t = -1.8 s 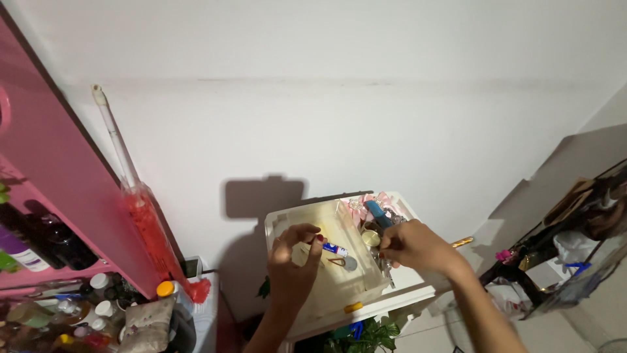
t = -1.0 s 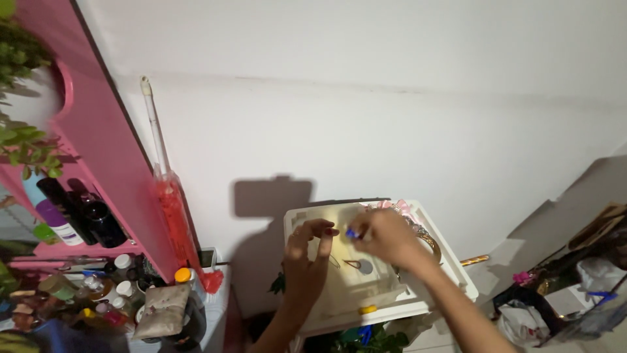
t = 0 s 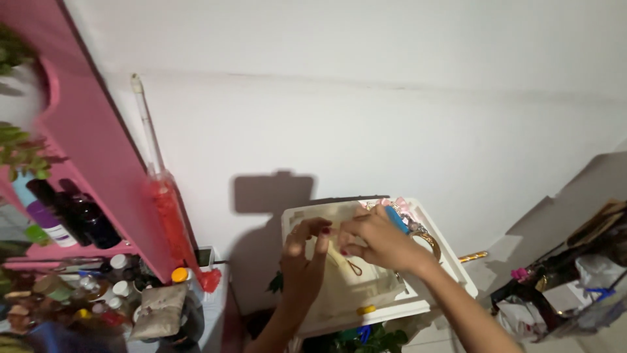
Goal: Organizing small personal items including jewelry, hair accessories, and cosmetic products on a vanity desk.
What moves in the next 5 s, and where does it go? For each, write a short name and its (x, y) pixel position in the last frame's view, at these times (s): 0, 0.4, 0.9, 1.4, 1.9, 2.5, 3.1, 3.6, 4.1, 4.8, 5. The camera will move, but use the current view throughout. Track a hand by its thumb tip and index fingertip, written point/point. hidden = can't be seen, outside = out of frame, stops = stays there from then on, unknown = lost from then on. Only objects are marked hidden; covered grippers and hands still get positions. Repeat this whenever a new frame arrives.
green and black cloth: hidden hidden hidden hidden hidden outside outside outside outside outside (101, 311)
small blue and white tube: (407, 250) (428, 255) stops
left hand: (324, 231)/(325, 226) (324, 232)/(325, 227) (327, 232)/(328, 227) (326, 231)/(327, 228) (327, 232)/(329, 229) (312, 232)/(316, 228) (130, 302)/(162, 280) (174, 297)/(159, 283) (182, 295)/(176, 283) (150, 315)/(140, 310) (174, 320)/(178, 314)
right hand: (346, 256)/(347, 249) (337, 266)/(339, 257) (404, 239)/(411, 229) (387, 292)/(387, 290) (375, 280)/(372, 280) (355, 282)/(356, 269) (182, 308)/(176, 301) (160, 314)/(165, 307) (130, 329)/(130, 319) outside/(33, 346) (134, 313)/(127, 299)

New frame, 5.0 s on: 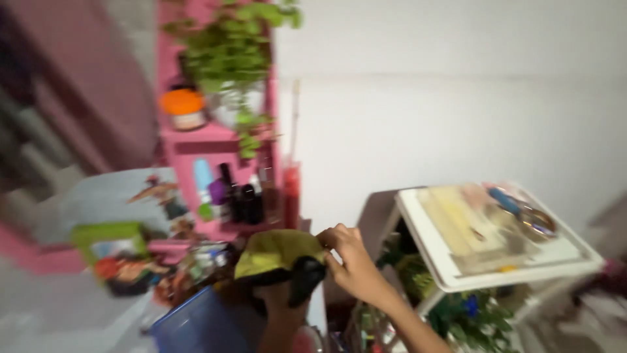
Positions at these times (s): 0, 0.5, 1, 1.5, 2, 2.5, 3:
translucent plastic organizer box: (470, 229) (470, 229) (470, 229) (470, 218) (483, 230) (483, 213) (397, 254)
green and black cloth: (279, 263) (406, 253) (432, 236) (557, 225) (598, 213) outside (510, 253)
left hand: (289, 292)/(295, 286) (392, 252)/(394, 242) (403, 282)/(403, 269) (475, 211)/(473, 196) (469, 222)/(432, 190) (485, 221)/(445, 185) (363, 250)/(371, 264)
right hand: (325, 256)/(318, 245) (479, 227)/(487, 225) (495, 213)/(503, 214) (564, 215)/(550, 186) (534, 221)/(533, 191) (537, 229)/(557, 193) (463, 265)/(473, 216)

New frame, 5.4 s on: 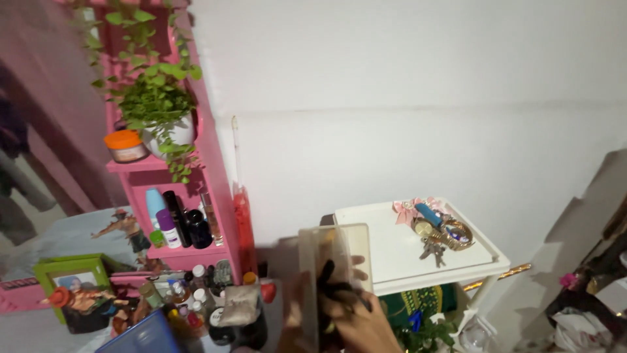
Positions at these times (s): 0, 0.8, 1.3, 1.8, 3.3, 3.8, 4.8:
translucent plastic organizer box: hidden (362, 221) (381, 208) (369, 221) (372, 210) (378, 211) (381, 205)
green and black cloth: (338, 299) (376, 205) (385, 231) (405, 244) (420, 246) stops
right hand: (333, 325)/(323, 294) (366, 232)/(372, 199) (380, 245)/(384, 227) (427, 221)/(420, 217) (372, 247)/(356, 235) (375, 260)/(361, 240) (381, 243)/(368, 241)

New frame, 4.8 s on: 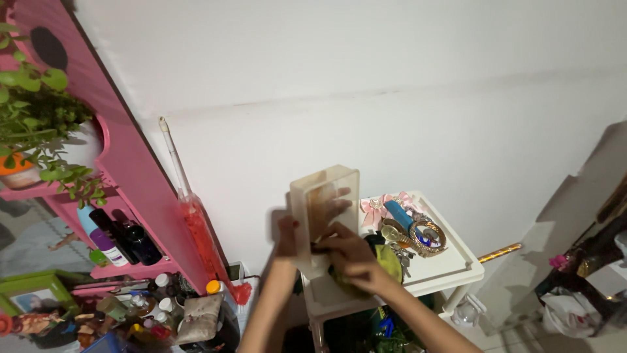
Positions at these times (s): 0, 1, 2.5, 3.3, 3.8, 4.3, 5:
translucent plastic organizer box: (325, 218) (323, 218) (339, 219) (337, 218) (337, 219) (343, 216) (343, 220)
green and black cloth: (378, 260) (377, 259) (383, 266) (365, 264) (362, 267) (370, 265) (375, 266)
left hand: (296, 219)/(330, 182) (290, 213)/(330, 191) (319, 227)/(310, 207) (313, 231)/(310, 212) (311, 231)/(308, 218) (314, 230)/(312, 215) (317, 233)/(312, 218)
right hand: (333, 256)/(319, 253) (328, 279)/(322, 260) (324, 268)/(317, 249) (351, 268)/(339, 254) (341, 279)/(325, 262) (351, 277)/(339, 260) (356, 268)/(353, 257)

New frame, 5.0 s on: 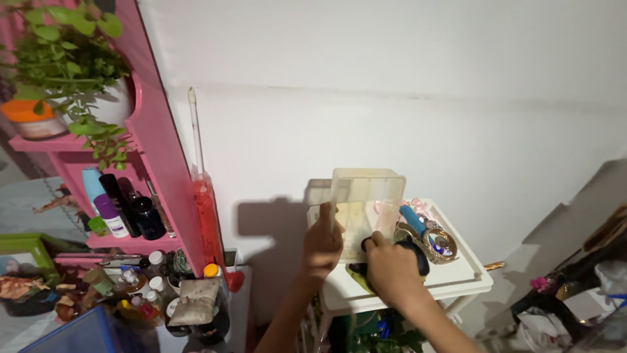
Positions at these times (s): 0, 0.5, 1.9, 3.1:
right hand: (375, 262)/(372, 251) (363, 258)/(350, 241) (344, 234)/(336, 220) (359, 184)/(347, 173)

